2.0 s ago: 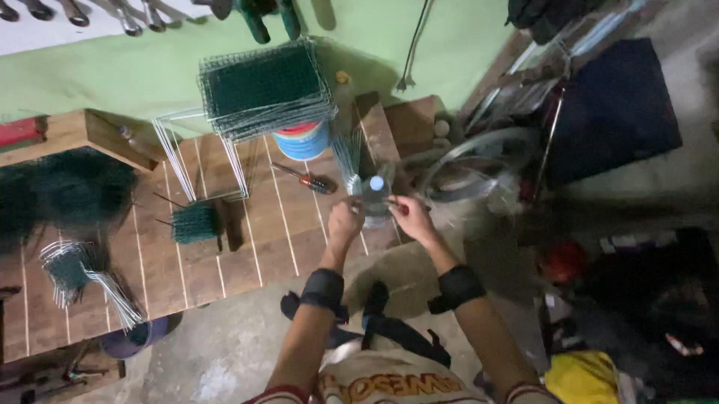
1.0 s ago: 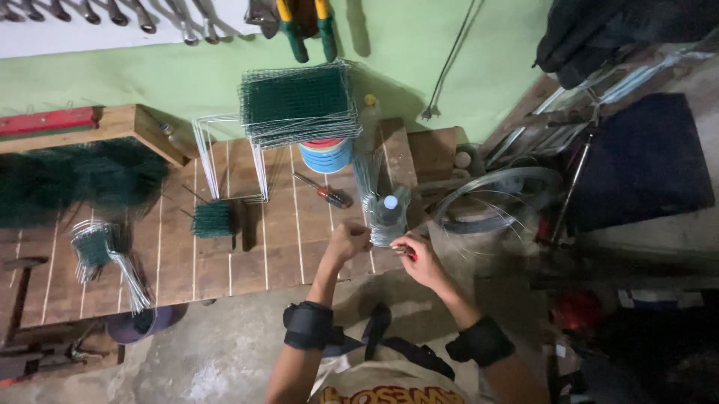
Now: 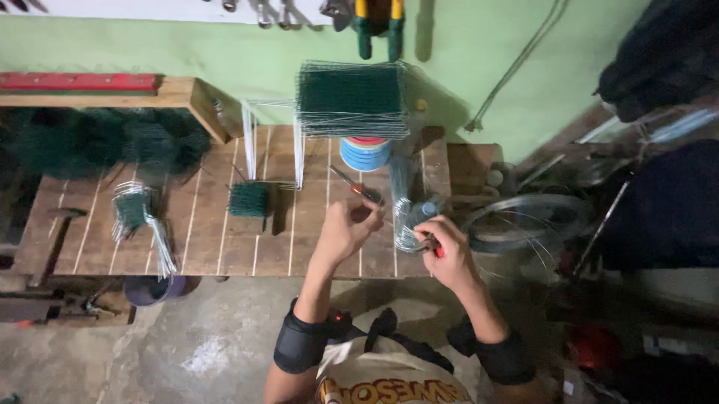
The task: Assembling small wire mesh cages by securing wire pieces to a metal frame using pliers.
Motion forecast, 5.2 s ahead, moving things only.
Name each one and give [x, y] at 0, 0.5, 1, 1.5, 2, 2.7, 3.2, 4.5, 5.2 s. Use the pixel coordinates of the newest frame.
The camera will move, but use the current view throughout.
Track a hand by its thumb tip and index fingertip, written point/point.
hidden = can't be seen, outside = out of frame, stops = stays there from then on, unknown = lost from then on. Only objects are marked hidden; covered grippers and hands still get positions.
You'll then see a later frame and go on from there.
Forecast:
red-handled pliers: [433, 246] [427, 237] [485, 189] [486, 185] [479, 189] [475, 183] [453, 184] [440, 184] [472, 176]
bent metal wire frame: [395, 222] [394, 208] [409, 193] [418, 192] [412, 187] [407, 183] [399, 177] [367, 138] [381, 137]
small green wire mesh piece: hidden hidden hidden hidden hidden hidden hidden [414, 190] [444, 193]
left hand: [380, 212]/[378, 215] [378, 211]/[375, 200] [393, 197]/[396, 185] [387, 183]/[388, 174] [367, 175]/[388, 175] [364, 169]/[383, 171] [356, 166]/[368, 158] [337, 169]/[343, 158] [351, 168]/[357, 157]
right hand: [424, 238]/[420, 227] [425, 228]/[416, 221] [470, 182]/[473, 166] [472, 176]/[461, 185] [472, 173]/[458, 183] [469, 170]/[455, 179] [443, 180]/[435, 179] [426, 205]/[427, 169] [460, 179]/[459, 162]

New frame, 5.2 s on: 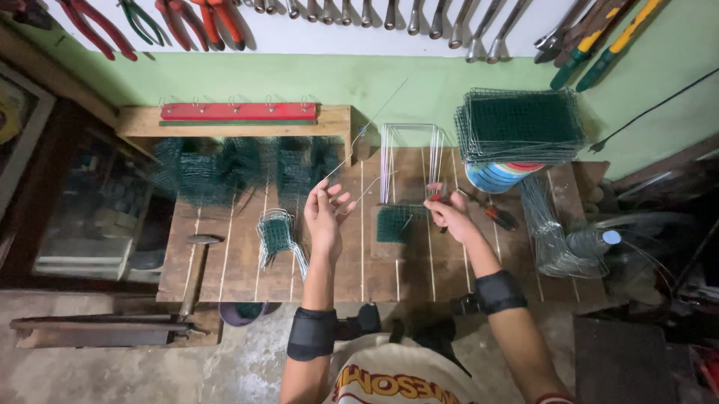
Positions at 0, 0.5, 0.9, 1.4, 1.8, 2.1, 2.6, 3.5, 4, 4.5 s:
red-handled pliers: [439, 202] [468, 180] [451, 184] [481, 183] [480, 180] [481, 186] [481, 185] [486, 184] [484, 189] [470, 189]
bent metal wire frame: [351, 164] [368, 143] [407, 143] [421, 153] [438, 175] [439, 183] [432, 178] [430, 180] [431, 180] [424, 177]
small green wire mesh piece: [413, 218] [428, 153] [413, 163] [423, 169] [434, 183] [439, 188] [433, 185] [430, 185] [429, 184] [425, 177]
left hand: [321, 191]/[328, 181] [351, 168]/[356, 156] [391, 169]/[393, 152] [411, 180]/[403, 163] [426, 191]/[427, 169] [419, 188]/[430, 186] [409, 182]/[416, 176] [408, 181]/[409, 176] [406, 180]/[409, 169] [406, 177]/[409, 166]
right hand: [428, 204]/[427, 189] [451, 167]/[453, 169] [433, 184]/[432, 171] [456, 176]/[465, 158] [463, 173]/[456, 173] [467, 178]/[462, 180] [466, 177]/[461, 177] [470, 177]/[469, 172] [472, 177]/[475, 172] [459, 178]/[461, 180]

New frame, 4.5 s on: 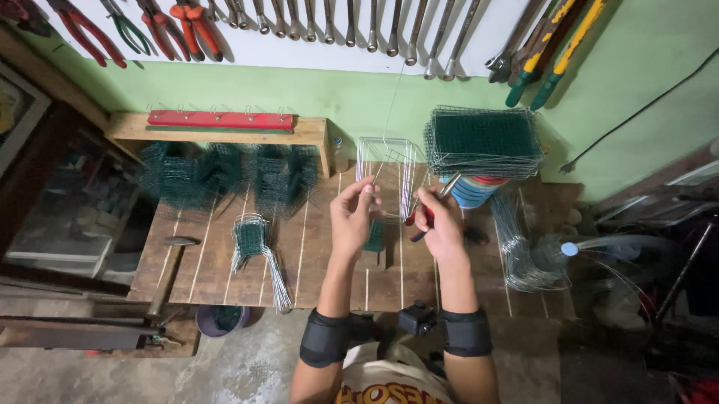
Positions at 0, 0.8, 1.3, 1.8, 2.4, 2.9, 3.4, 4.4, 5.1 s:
red-handled pliers: [435, 202] [423, 202] [421, 201] [419, 198] [419, 198] [433, 201] [430, 208] [439, 209] [432, 202]
bent metal wire frame: [390, 189] [381, 183] [374, 183] [373, 177] [373, 177] [377, 177] [382, 184] [379, 187] [389, 190]
small green wire mesh piece: [391, 189] [381, 178] [374, 179] [371, 174] [372, 174] [374, 176] [372, 189] [371, 185] [378, 198]
left hand: [370, 188]/[376, 178] [384, 201]/[344, 158] [371, 199]/[343, 157] [373, 200]/[360, 156] [378, 200]/[357, 152] [379, 206]/[360, 155] [377, 218]/[370, 165] [377, 215]/[363, 164] [387, 216]/[381, 179]
right hand: [424, 191]/[427, 193] [415, 184]/[412, 186] [409, 187]/[405, 189] [409, 186]/[403, 186] [410, 184]/[403, 184] [412, 193]/[407, 191] [414, 203]/[407, 195] [417, 200]/[416, 198] [415, 191]/[416, 200]

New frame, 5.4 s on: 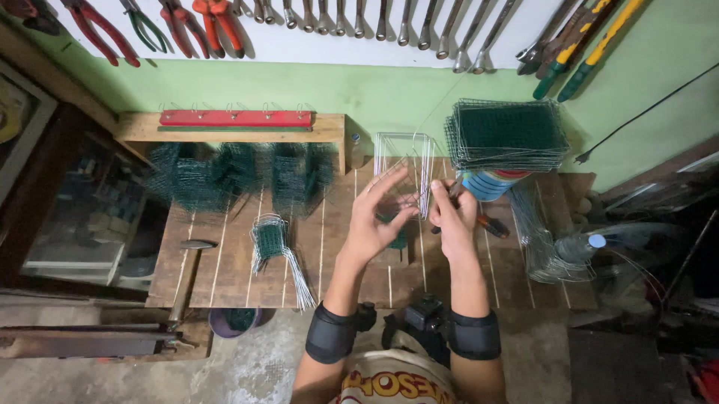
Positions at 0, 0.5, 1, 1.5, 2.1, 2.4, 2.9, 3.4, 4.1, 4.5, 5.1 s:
red-handled pliers: [452, 193] [451, 196] [455, 209] [454, 216] [453, 213] [452, 216] [453, 219] [453, 220] [452, 216] [453, 214] [429, 195]
bent metal wire frame: [416, 184] [407, 181] [407, 187] [414, 188] [411, 189] [410, 190] [411, 191] [411, 191] [410, 190] [410, 190] [389, 174]
small green wire mesh piece: [407, 191] [402, 184] [398, 191] [403, 195] [399, 197] [399, 197] [399, 199] [400, 199] [398, 199] [399, 199] [388, 182]
left hand: [414, 210]/[406, 168] [406, 204]/[388, 156] [401, 214]/[385, 158] [404, 222]/[393, 163] [400, 222]/[389, 164] [399, 223]/[388, 165] [398, 226]/[389, 166] [398, 227]/[391, 167] [397, 225]/[390, 167] [398, 227]/[391, 169] [387, 203]/[367, 159]
right hand: [435, 184]/[435, 188] [434, 187]/[427, 186] [435, 205]/[431, 191] [436, 216]/[430, 204] [437, 212]/[430, 195] [434, 209]/[427, 203] [435, 214]/[426, 208] [433, 217]/[426, 208] [433, 208]/[422, 206] [436, 206]/[426, 209] [422, 197]/[420, 196]

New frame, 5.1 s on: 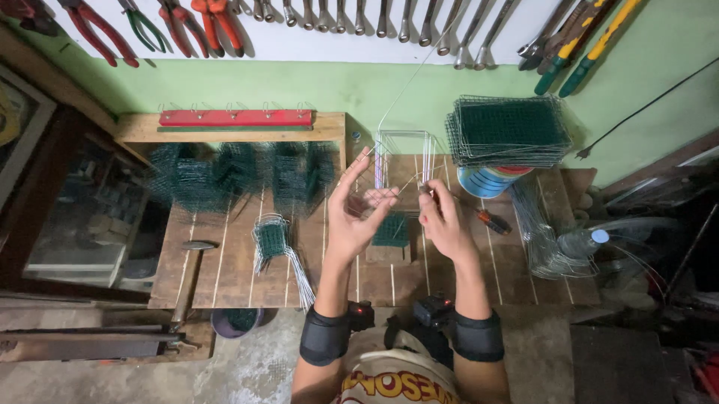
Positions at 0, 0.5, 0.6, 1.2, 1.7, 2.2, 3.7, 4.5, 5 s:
red-handled pliers: [429, 192] [425, 188] [425, 188] [426, 189] [428, 192] [428, 195] [429, 200] [447, 196] [439, 200]
bent metal wire frame: [389, 171] [388, 173] [387, 173] [393, 175] [398, 177] [396, 180] [399, 182] [413, 188] [405, 174]
small green wire mesh piece: [389, 180] [387, 183] [386, 183] [391, 185] [395, 187] [395, 188] [395, 191] [399, 202] [394, 189]
left hand: [388, 200]/[367, 157] [389, 200]/[373, 165] [389, 201]/[375, 168] [392, 203]/[382, 173] [395, 205]/[388, 175] [395, 206]/[379, 161] [395, 212]/[378, 160] [397, 222]/[396, 171] [392, 211]/[385, 171]
right hand: [423, 194]/[421, 194] [424, 188]/[421, 207] [424, 188]/[421, 206] [426, 191]/[425, 197] [429, 194]/[432, 207] [429, 194]/[431, 208] [430, 199]/[431, 214] [438, 212]/[444, 189] [445, 198]/[433, 211]

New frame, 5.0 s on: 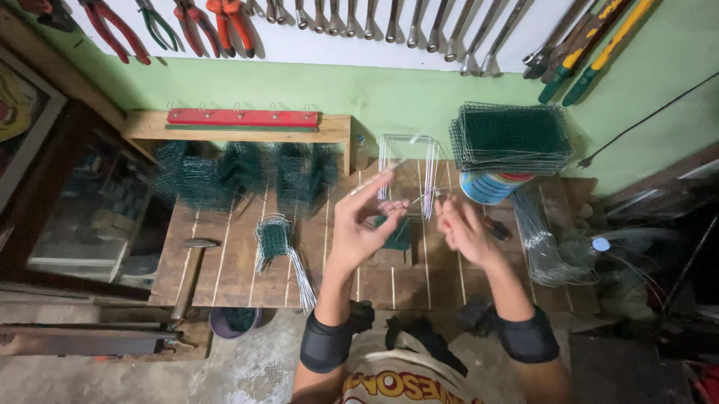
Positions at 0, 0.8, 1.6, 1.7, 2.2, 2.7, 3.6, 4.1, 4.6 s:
red-handled pliers: [443, 204] [448, 233] [451, 231] [451, 232] [453, 218] [459, 215] [442, 212] stops
bent metal wire frame: [410, 177] [436, 200] [425, 189] [424, 190] [422, 190] [421, 191] [405, 190] stops
small green wire mesh piece: [399, 192] [409, 216] [413, 203] [413, 203] [412, 203] [412, 204] [400, 199] stops
left hand: [397, 213]/[391, 174] [407, 232]/[430, 209] [416, 222]/[409, 179] [416, 223]/[406, 176] [417, 227]/[401, 175] [414, 228]/[400, 179] [402, 224]/[381, 176] stops
right hand: [448, 203]/[436, 215] [453, 207]/[441, 237] [456, 210]/[443, 235] [456, 211]/[443, 234] [452, 218]/[448, 229] [456, 219]/[453, 219] [437, 213]/[439, 218] stops

